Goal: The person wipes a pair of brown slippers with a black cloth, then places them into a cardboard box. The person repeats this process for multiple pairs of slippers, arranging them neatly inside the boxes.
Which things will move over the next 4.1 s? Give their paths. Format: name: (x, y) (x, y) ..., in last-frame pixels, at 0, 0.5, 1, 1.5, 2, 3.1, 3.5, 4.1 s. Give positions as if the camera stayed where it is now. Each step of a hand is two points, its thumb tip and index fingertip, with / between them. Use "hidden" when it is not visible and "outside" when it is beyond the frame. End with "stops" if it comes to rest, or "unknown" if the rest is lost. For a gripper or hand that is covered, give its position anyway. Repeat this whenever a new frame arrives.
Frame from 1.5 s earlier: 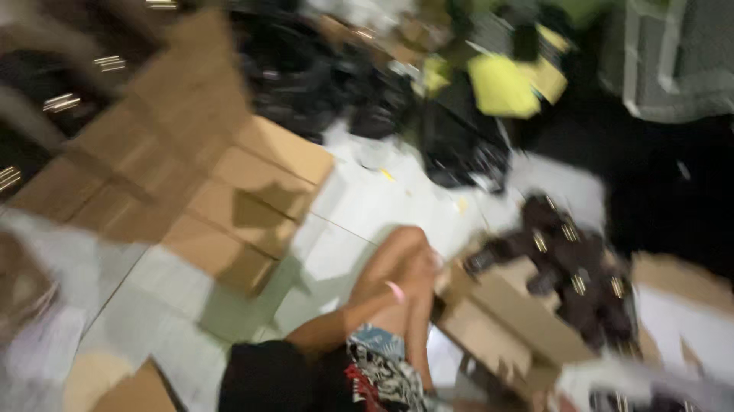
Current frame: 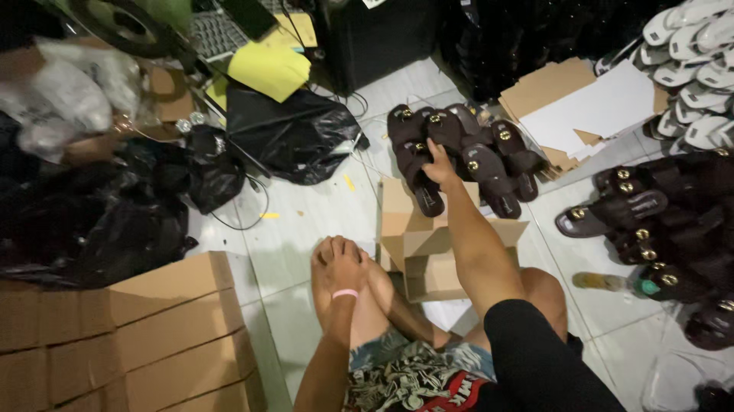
brown slipper with gold buckle: (444, 137) (425, 103) (460, 225) (482, 277) (484, 268) (456, 244) (443, 243) (457, 257)
brown slipper with gold buckle: hidden hidden (476, 246) (491, 272) (505, 295) (544, 301) (573, 316) (529, 284)
left hand: (362, 253)/(351, 247) (364, 248)/(354, 239) (412, 265)/(401, 241) (420, 325)/(434, 277) (400, 304)/(419, 296) (393, 265)/(410, 258) (413, 241)/(412, 224) (480, 331)/(482, 278)
right hand: (419, 161)/(424, 125) (448, 140)/(434, 119) (492, 270)/(487, 263) (504, 320)/(502, 318) (522, 316)/(514, 310) (574, 312)/(589, 313) (610, 313)/(612, 301) (541, 310)/(566, 292)

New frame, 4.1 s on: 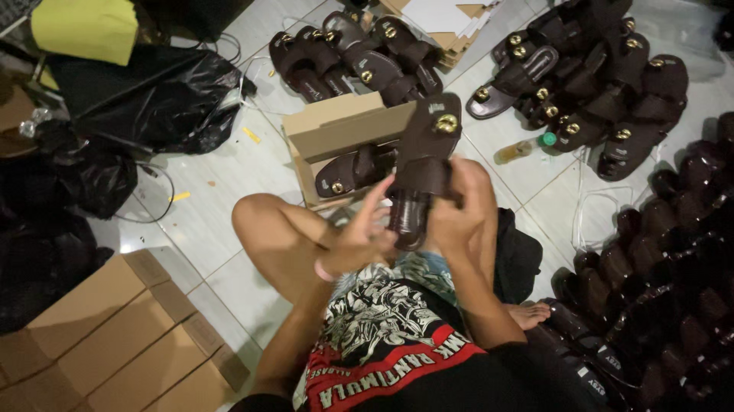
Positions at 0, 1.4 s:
brown slipper with gold buckle: (423, 169) (378, 225)
left hand: (394, 230)/(383, 181) (303, 210)/(335, 196)
right hand: (442, 191)/(454, 164) (438, 194)/(431, 195)

